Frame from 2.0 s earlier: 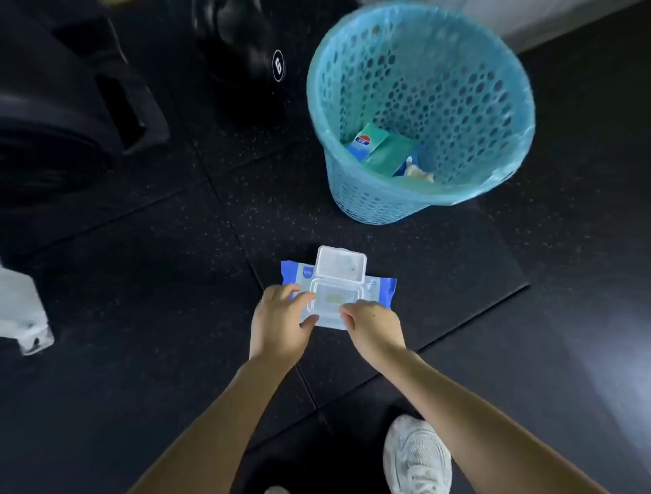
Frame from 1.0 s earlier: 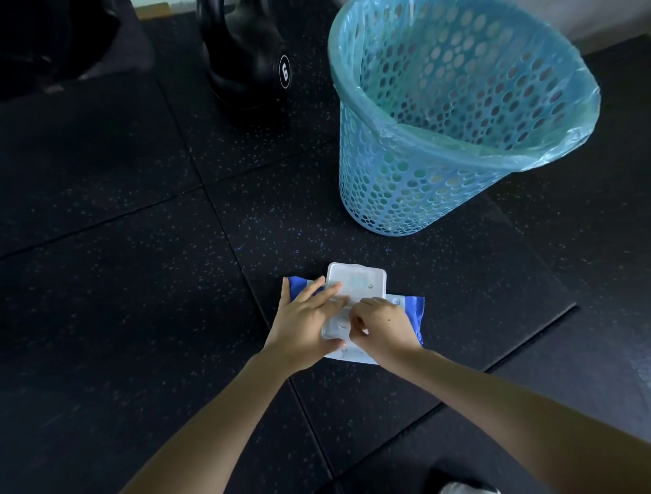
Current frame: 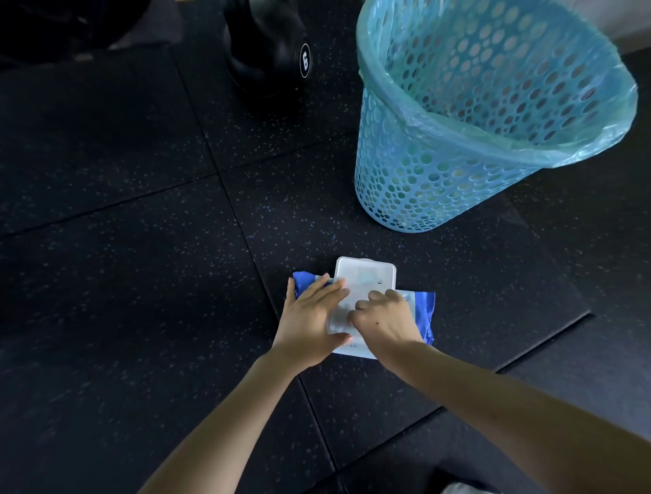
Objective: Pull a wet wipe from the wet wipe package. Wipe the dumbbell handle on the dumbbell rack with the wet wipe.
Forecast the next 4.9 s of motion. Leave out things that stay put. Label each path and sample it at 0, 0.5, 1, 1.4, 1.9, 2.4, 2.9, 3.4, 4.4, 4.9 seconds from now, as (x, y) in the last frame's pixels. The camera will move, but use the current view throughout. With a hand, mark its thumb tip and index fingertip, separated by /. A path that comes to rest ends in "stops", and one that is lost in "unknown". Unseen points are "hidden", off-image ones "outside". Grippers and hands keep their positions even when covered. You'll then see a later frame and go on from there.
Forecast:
white wet wipe: hidden hidden hidden hidden hidden (370, 307) (371, 312) (363, 282) hidden hidden
left hand: (354, 326)/(349, 282) (354, 326)/(348, 281) (354, 328)/(349, 278) (354, 327)/(348, 277) (353, 328)/(347, 279) (352, 329)/(346, 279) (365, 303)/(368, 299) (343, 265)/(345, 269) unknown
right hand: (385, 361)/(373, 349) (382, 359)/(372, 346) (364, 311)/(358, 322) (360, 315)/(361, 322) (358, 306)/(361, 312) (387, 306)/(387, 317) (379, 290)/(378, 299) (382, 262)/(377, 268) unknown

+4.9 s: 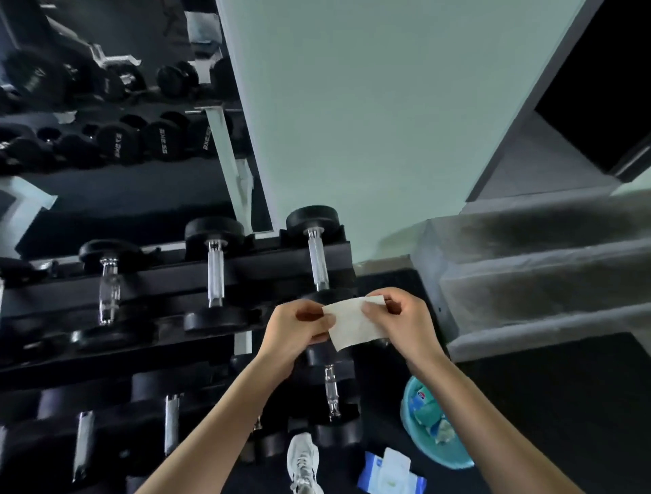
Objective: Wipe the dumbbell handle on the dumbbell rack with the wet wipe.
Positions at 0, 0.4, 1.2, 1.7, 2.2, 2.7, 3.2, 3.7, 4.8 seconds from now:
white wet wipe: (354, 322) (325, 255) (312, 244) (311, 249) (310, 237) (316, 259) (316, 258) (321, 281) (312, 245)
left hand: (334, 321)/(330, 317) (313, 255)/(312, 252) (298, 211)/(295, 212) (309, 211)/(301, 209) stops
right hand: (364, 307)/(364, 303) (338, 247)/(345, 238) (316, 238)/(317, 238) (311, 240)/(317, 242) (313, 234)/(314, 241) (308, 256)/(313, 258) (306, 258)/(311, 258) (314, 285)/(315, 281) (309, 233)/(307, 240)

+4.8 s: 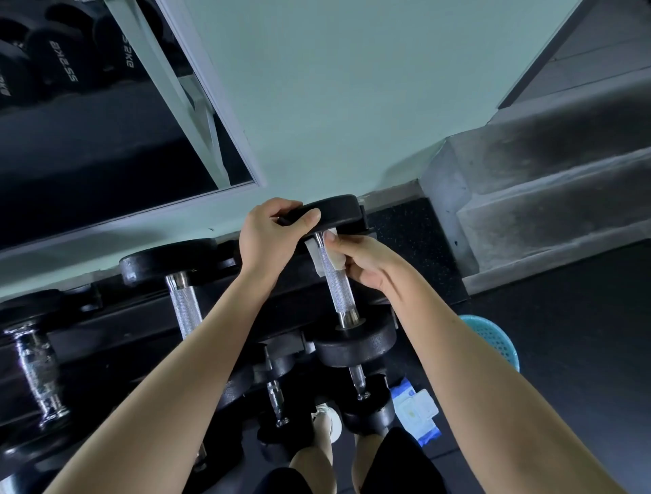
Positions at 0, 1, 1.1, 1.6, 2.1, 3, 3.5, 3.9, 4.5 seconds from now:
white wet wipe: (324, 255) (343, 305) (340, 296) (333, 270) (342, 291) (339, 278) (335, 251) (340, 275) (347, 286)
left hand: (318, 209)/(306, 205) (316, 208)/(305, 205) (317, 208)/(305, 204) (319, 209)/(305, 204) (317, 209)/(305, 205) (338, 270)/(338, 294) (332, 237)/(332, 245) (336, 257)/(339, 265) (350, 276)/(343, 294)
right hand: (317, 238)/(316, 244) (338, 291)/(337, 296) (338, 280)/(335, 283) (329, 263)/(328, 255) (339, 286)/(336, 283) (369, 276)/(358, 261) (404, 273)/(384, 285) (395, 277)/(378, 293) (393, 279)/(380, 294)

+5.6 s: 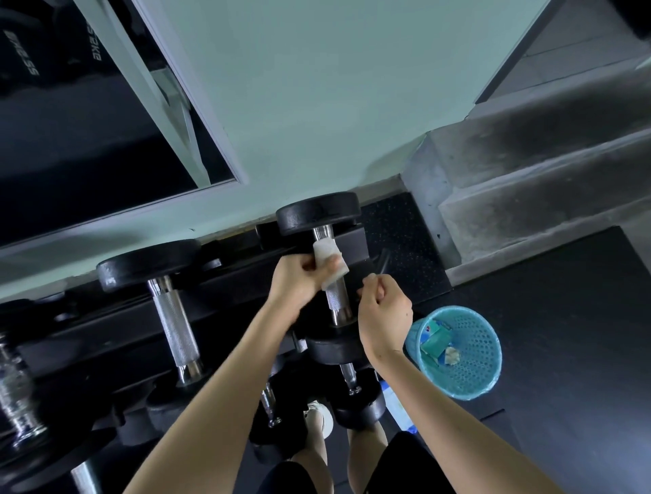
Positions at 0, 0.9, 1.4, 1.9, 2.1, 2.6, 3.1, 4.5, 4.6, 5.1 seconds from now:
white wet wipe: (331, 261) (335, 303) (336, 304) (334, 272) (336, 301) (255, 313) (183, 324) (187, 356) (181, 356) (150, 295)
left hand: (340, 254)/(334, 270) (357, 301)/(337, 303) (355, 299)/(340, 306) (345, 253)/(333, 263) (354, 291)/(342, 296) (260, 292)/(262, 281) (86, 331)/(93, 324) (124, 264)/(119, 250) (122, 264)/(112, 251) (124, 264)/(122, 248)
right hand: (375, 276)/(370, 301) (380, 280)/(363, 283) (388, 282)/(370, 283) (391, 283)/(371, 281) (388, 282)/(370, 281) (284, 290)/(275, 280) (189, 311)/(186, 345) (174, 346)/(184, 347) (169, 345)/(174, 341) (142, 282)/(152, 304)

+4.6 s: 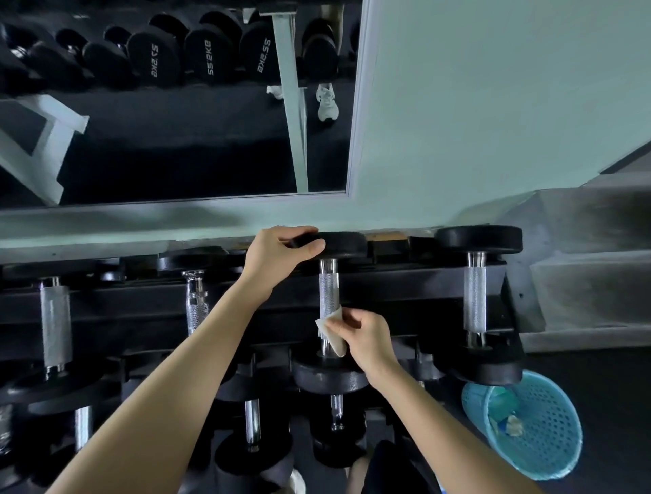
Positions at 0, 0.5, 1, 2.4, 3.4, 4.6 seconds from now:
white wet wipe: (332, 331) (325, 272) (333, 336) (329, 319) (331, 308) (330, 331)
left hand: (327, 240)/(322, 228) (327, 240)/(322, 227) (324, 240)/(318, 226) (319, 244)/(319, 233) (313, 261)/(318, 233) (316, 243)/(304, 242)
right hand: (325, 319)/(326, 316) (320, 259)/(327, 279) (320, 351)/(334, 345) (314, 313)/(322, 306) (323, 301)/(330, 314) (314, 339)/(335, 343)

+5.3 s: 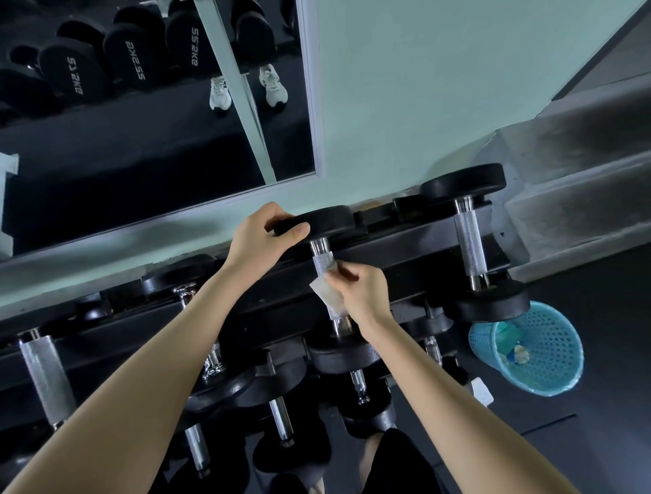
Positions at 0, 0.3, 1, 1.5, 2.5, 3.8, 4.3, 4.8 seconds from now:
white wet wipe: (329, 291) (320, 260) (335, 312) (337, 315) (325, 281) (342, 318) (328, 271) (346, 316)
left hand: (307, 225)/(295, 226) (310, 223)/(297, 226) (299, 228)/(294, 228) (348, 232)/(348, 198) (317, 241)/(334, 203) (316, 244)/(333, 203) (322, 245)/(333, 202) (333, 246)/(336, 201)
right hand: (327, 272)/(328, 269) (319, 248)/(319, 258) (326, 304)/(339, 308) (324, 316)/(332, 317) (316, 260)/(327, 272) (336, 324)/(351, 325) (317, 256)/(322, 256) (334, 326)/(353, 323)

